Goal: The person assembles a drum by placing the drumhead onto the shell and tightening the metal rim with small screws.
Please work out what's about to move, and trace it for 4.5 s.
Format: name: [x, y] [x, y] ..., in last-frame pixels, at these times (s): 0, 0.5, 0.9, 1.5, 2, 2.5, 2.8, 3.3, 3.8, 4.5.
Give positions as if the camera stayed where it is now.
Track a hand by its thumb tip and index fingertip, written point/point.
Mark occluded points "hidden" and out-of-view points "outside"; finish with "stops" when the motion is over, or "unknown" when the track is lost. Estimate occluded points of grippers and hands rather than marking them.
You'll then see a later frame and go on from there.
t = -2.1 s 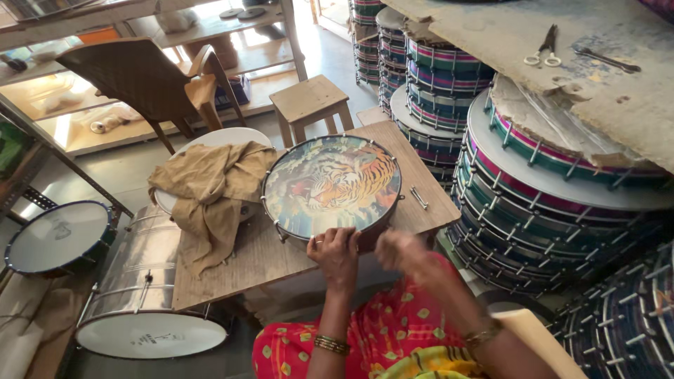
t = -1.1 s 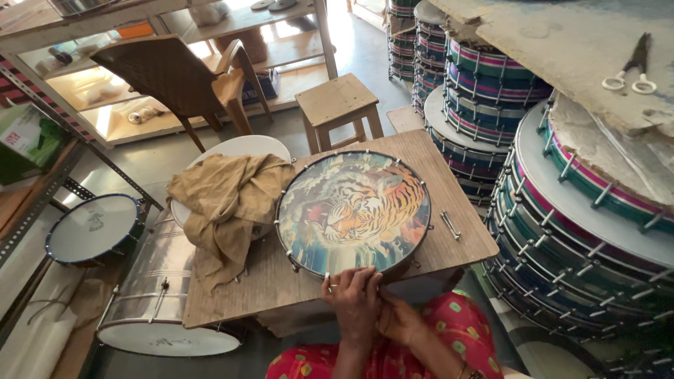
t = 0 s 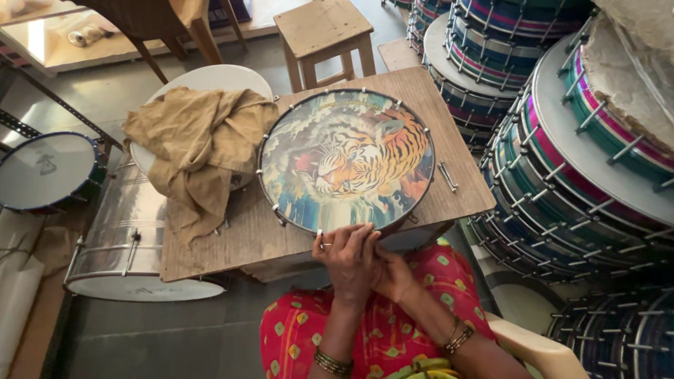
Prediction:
metal tension bolt: [450, 176] [450, 176] [450, 176] [450, 176] [450, 176] [446, 168] hidden hidden hidden [351, 196]
left hand: [376, 233]/[370, 225] [376, 233]/[370, 226] [376, 236]/[368, 226] [375, 236]/[369, 228] [352, 242]/[346, 233] [380, 240]/[369, 220] [394, 230]/[387, 209] [389, 233]/[382, 213] [391, 237]/[382, 216] [351, 186]/[348, 176]
right hand: [378, 244]/[362, 241] [379, 243]/[366, 242] [380, 244]/[367, 244] [377, 243]/[367, 244] [412, 236]/[411, 234] [441, 174]/[445, 166] [429, 185]/[434, 172] [438, 176]/[442, 173] [462, 153]/[459, 145] [367, 191]/[363, 185]

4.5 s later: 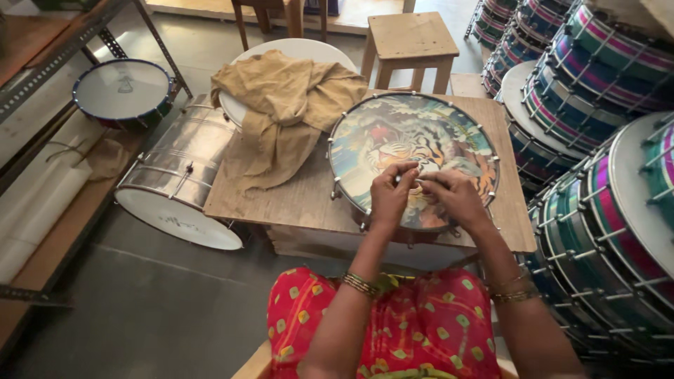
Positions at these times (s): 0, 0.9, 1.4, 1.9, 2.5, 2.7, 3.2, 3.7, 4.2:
metal tension bolt: [417, 180] [411, 178] [418, 171] [420, 168] [422, 166] [423, 165] [421, 164] [417, 164] [465, 181]
left hand: [417, 173]/[417, 163] [425, 178]/[424, 167] [426, 177]/[423, 168] [426, 175]/[420, 168] [428, 176]/[418, 177] [428, 175]/[421, 174] [431, 173]/[422, 170] [425, 170]/[418, 172] [446, 190]/[434, 188]
right hand: [428, 184]/[424, 179] [434, 188]/[427, 189] [435, 187]/[426, 186] [423, 193]/[424, 190] [425, 191]/[425, 188] [424, 191]/[424, 188] [427, 186]/[425, 184] [431, 185]/[429, 183] [442, 180]/[447, 181]

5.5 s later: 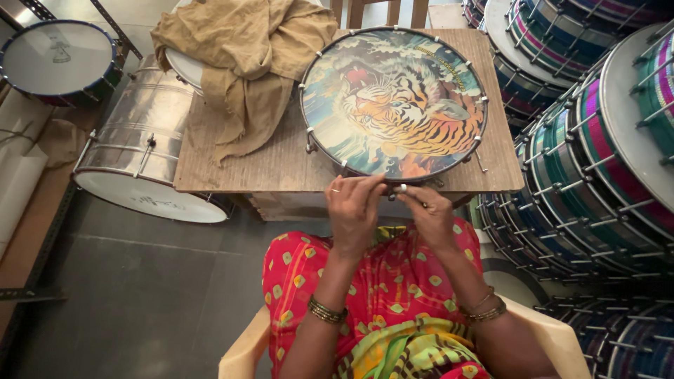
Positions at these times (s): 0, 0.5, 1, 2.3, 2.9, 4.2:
left hand: [384, 187]/[382, 175] [402, 186]/[402, 172] [406, 184]/[402, 173] [413, 181]/[407, 172] stops
right hand: [403, 197]/[401, 188] [403, 193]/[401, 189] [403, 225]/[397, 218] [402, 192]/[382, 186] [401, 200]/[385, 192] [397, 198]/[380, 189]

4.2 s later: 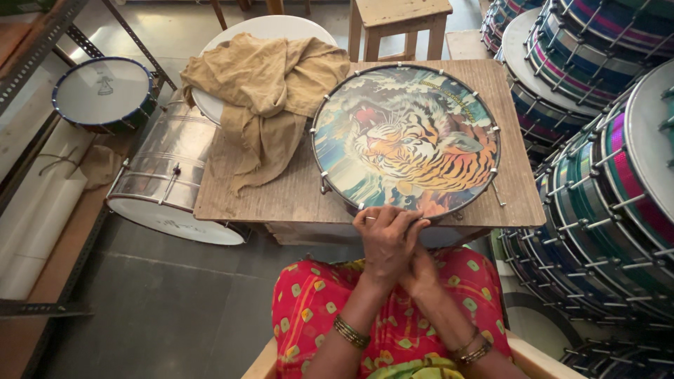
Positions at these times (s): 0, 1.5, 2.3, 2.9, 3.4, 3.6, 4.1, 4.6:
right hand: [411, 231]/[393, 221] [416, 233]/[400, 225] [421, 237]/[410, 238] [418, 232]/[399, 223] [417, 233]/[415, 243] [418, 236]/[405, 232] [418, 236]/[401, 230] [418, 231]/[412, 238]

